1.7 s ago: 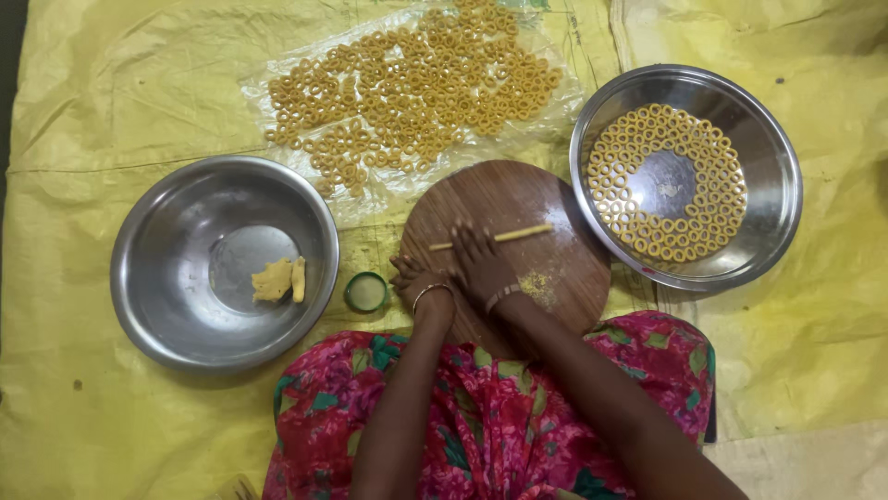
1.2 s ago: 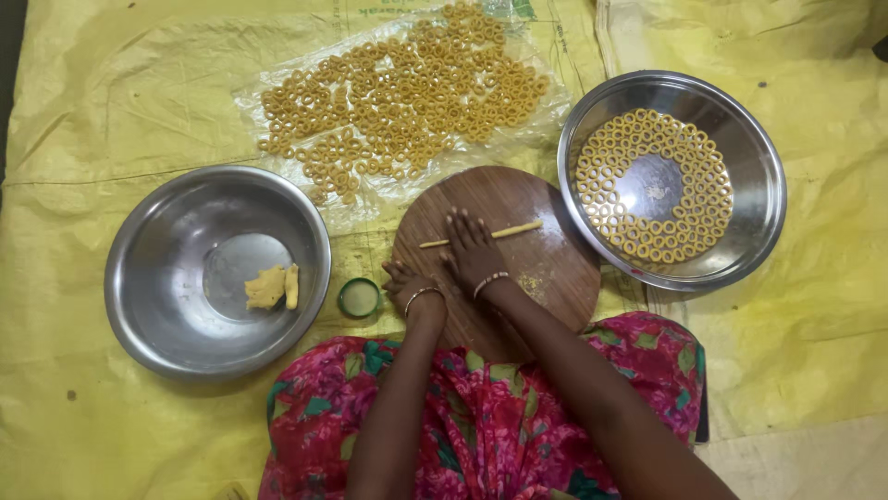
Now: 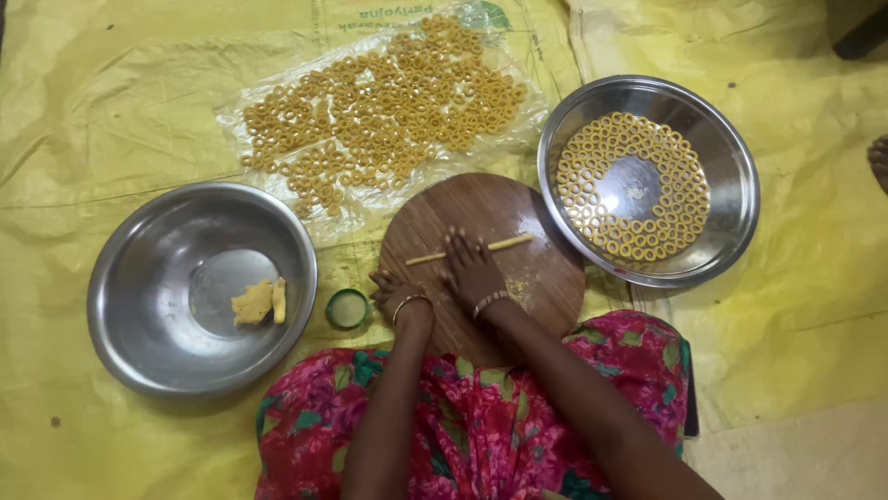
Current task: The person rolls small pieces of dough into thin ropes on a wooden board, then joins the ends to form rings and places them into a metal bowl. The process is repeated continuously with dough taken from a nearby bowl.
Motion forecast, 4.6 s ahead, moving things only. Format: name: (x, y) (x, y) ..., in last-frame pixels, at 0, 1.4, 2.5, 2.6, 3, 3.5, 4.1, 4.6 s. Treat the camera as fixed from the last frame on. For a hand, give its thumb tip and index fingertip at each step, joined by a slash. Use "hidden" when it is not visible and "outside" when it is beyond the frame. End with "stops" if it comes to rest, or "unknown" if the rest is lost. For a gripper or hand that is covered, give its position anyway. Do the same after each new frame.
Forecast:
long yellow dough rope: (470, 250) (476, 256) (478, 257) (476, 249) (479, 261) stops
left hand: (418, 283)/(381, 271) (419, 288)/(381, 275) (419, 291)/(382, 273) (420, 288)/(381, 273) (421, 315)/(384, 276) (413, 302)/(380, 271) (416, 300)/(381, 271) (415, 319)/(388, 277)
right hand: (443, 274)/(448, 237) (461, 278)/(464, 243) (470, 280)/(473, 243) (468, 260)/(472, 225) (478, 291)/(481, 254) (483, 295)/(488, 257) (487, 290)/(492, 253) (491, 292)/(498, 255)

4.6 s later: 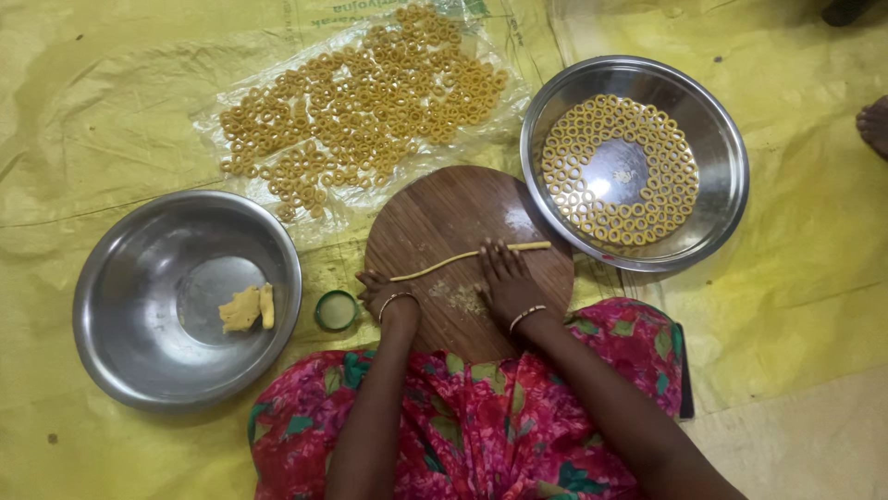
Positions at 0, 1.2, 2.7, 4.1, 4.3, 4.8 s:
long yellow dough rope: (470, 254) (465, 244) (449, 233) (454, 208) stops
left hand: (405, 315)/(375, 274) (411, 325)/(366, 266) (395, 265)/(388, 259) (429, 264)/(429, 261) stops
right hand: (478, 285)/(484, 247) (479, 259)/(488, 224) (512, 205)/(500, 199) (453, 280)/(448, 269) (456, 272)/(450, 263) (448, 259)/(444, 255)

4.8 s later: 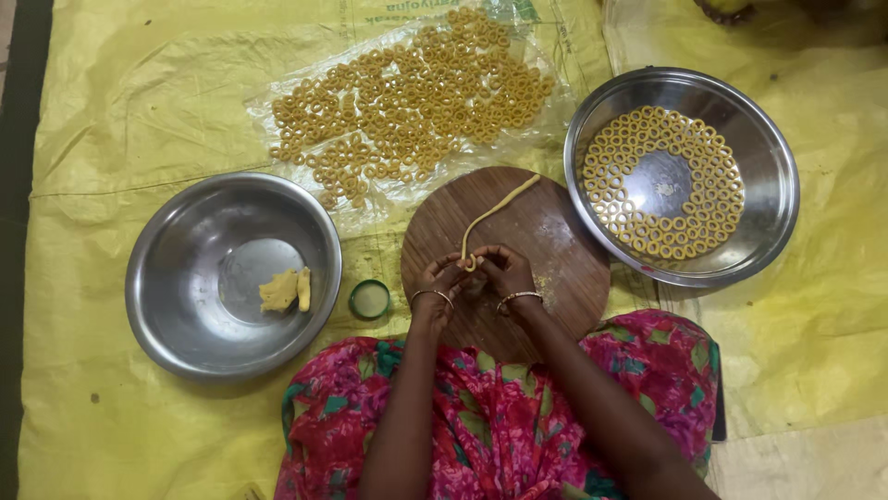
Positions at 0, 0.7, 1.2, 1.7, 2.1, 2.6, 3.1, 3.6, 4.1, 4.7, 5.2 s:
small yellow dough ring: hidden hidden hidden hidden hidden (443, 259) (467, 266) (469, 269) (471, 270) (462, 258) (466, 259)
left hand: (461, 263)/(457, 256) (458, 262)/(461, 259) (463, 269)/(459, 266) (460, 269)/(452, 265) (455, 274)/(450, 270) (436, 256)/(436, 252) (455, 262)/(457, 259) (460, 264)/(459, 257) (460, 267)/(463, 256) (452, 259)/(444, 247) (456, 258)/(449, 250)

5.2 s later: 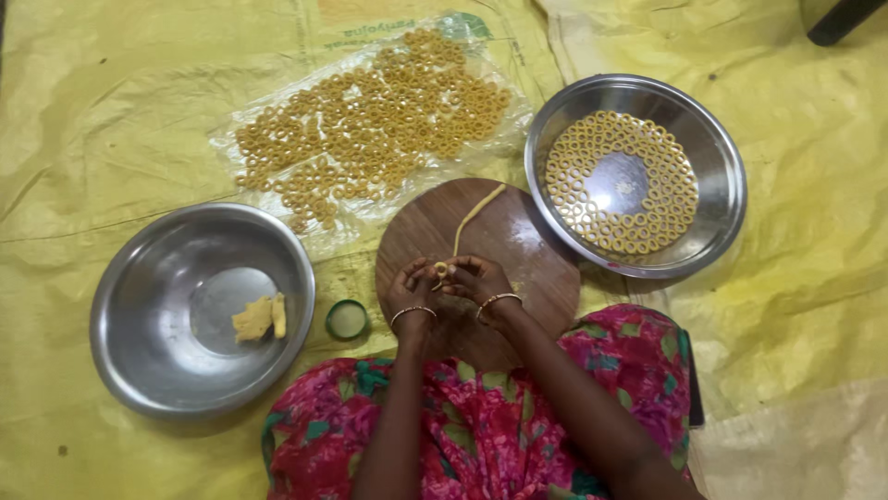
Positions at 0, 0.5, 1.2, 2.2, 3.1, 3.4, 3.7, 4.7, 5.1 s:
small yellow dough ring: (441, 269) (465, 267) (545, 227) hidden hidden hidden hidden hidden hidden
left hand: (431, 270)/(424, 262) (457, 270)/(450, 260) (534, 250)/(511, 226) (523, 259)/(508, 230) (522, 261)/(506, 232) (522, 261)/(506, 240) (517, 260)/(503, 238) (410, 280)/(401, 288) (405, 276)/(409, 276)
right hand: (451, 268)/(446, 266) (478, 264)/(475, 263) (558, 226)/(557, 219) (600, 183)/(600, 184) (606, 184)/(600, 181) (610, 180)/(602, 180) (604, 182)/(603, 179) (442, 293)/(436, 283) (439, 272)/(434, 263)

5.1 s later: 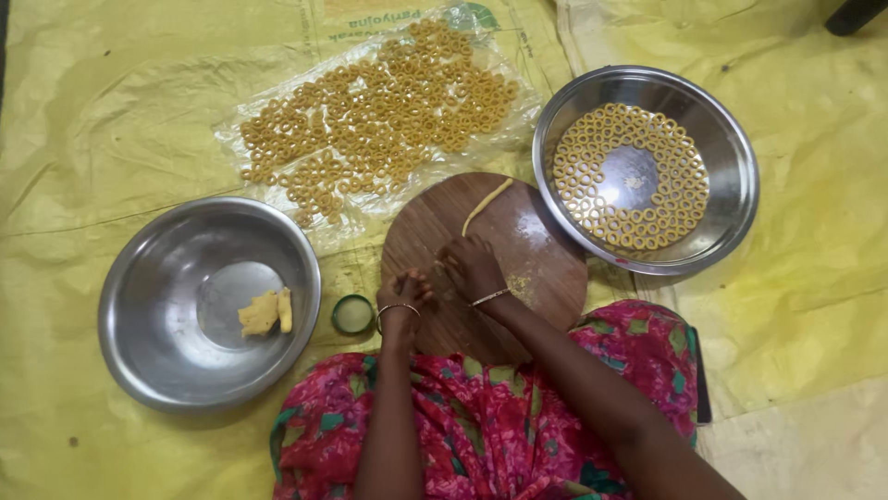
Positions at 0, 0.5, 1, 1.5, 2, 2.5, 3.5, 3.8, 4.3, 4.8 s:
left hand: (414, 272)/(418, 271) (438, 265)/(441, 271) (446, 266)/(448, 260) (445, 263)/(449, 260) (453, 266)/(453, 261) (453, 267)/(445, 261) (437, 255)/(436, 252) (444, 260)/(442, 256) stops
right hand: (448, 268)/(443, 260) (448, 300)/(445, 288) (471, 263)/(470, 259) (465, 267)/(463, 263) (462, 268)/(465, 261) (465, 269)/(454, 258) (450, 257)/(451, 250) (454, 258)/(454, 252) stops

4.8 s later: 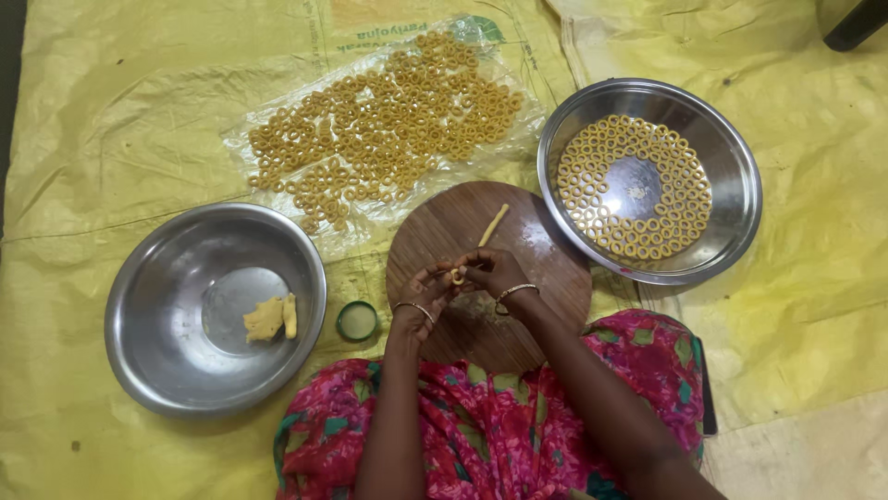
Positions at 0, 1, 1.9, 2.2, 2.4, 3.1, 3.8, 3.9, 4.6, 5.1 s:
small yellow dough ring: (457, 276) (453, 272) (455, 273) (452, 271) (456, 272) (511, 260) hidden hidden hidden hidden
left hand: (447, 276)/(447, 267) (441, 270)/(439, 263) (445, 274)/(443, 264) (443, 273)/(439, 262) (447, 273)/(443, 263) (493, 299)/(483, 274) (498, 290)/(491, 276) (500, 292)/(492, 279) stops
right hand: (463, 269)/(459, 266) (464, 270)/(460, 261) (465, 268)/(461, 260) (466, 267)/(459, 262) (465, 269)/(458, 266) (514, 264)/(519, 258) (617, 206)/(623, 203) (614, 202)/(613, 202) (614, 197)/(615, 201) (618, 204)/(614, 201)

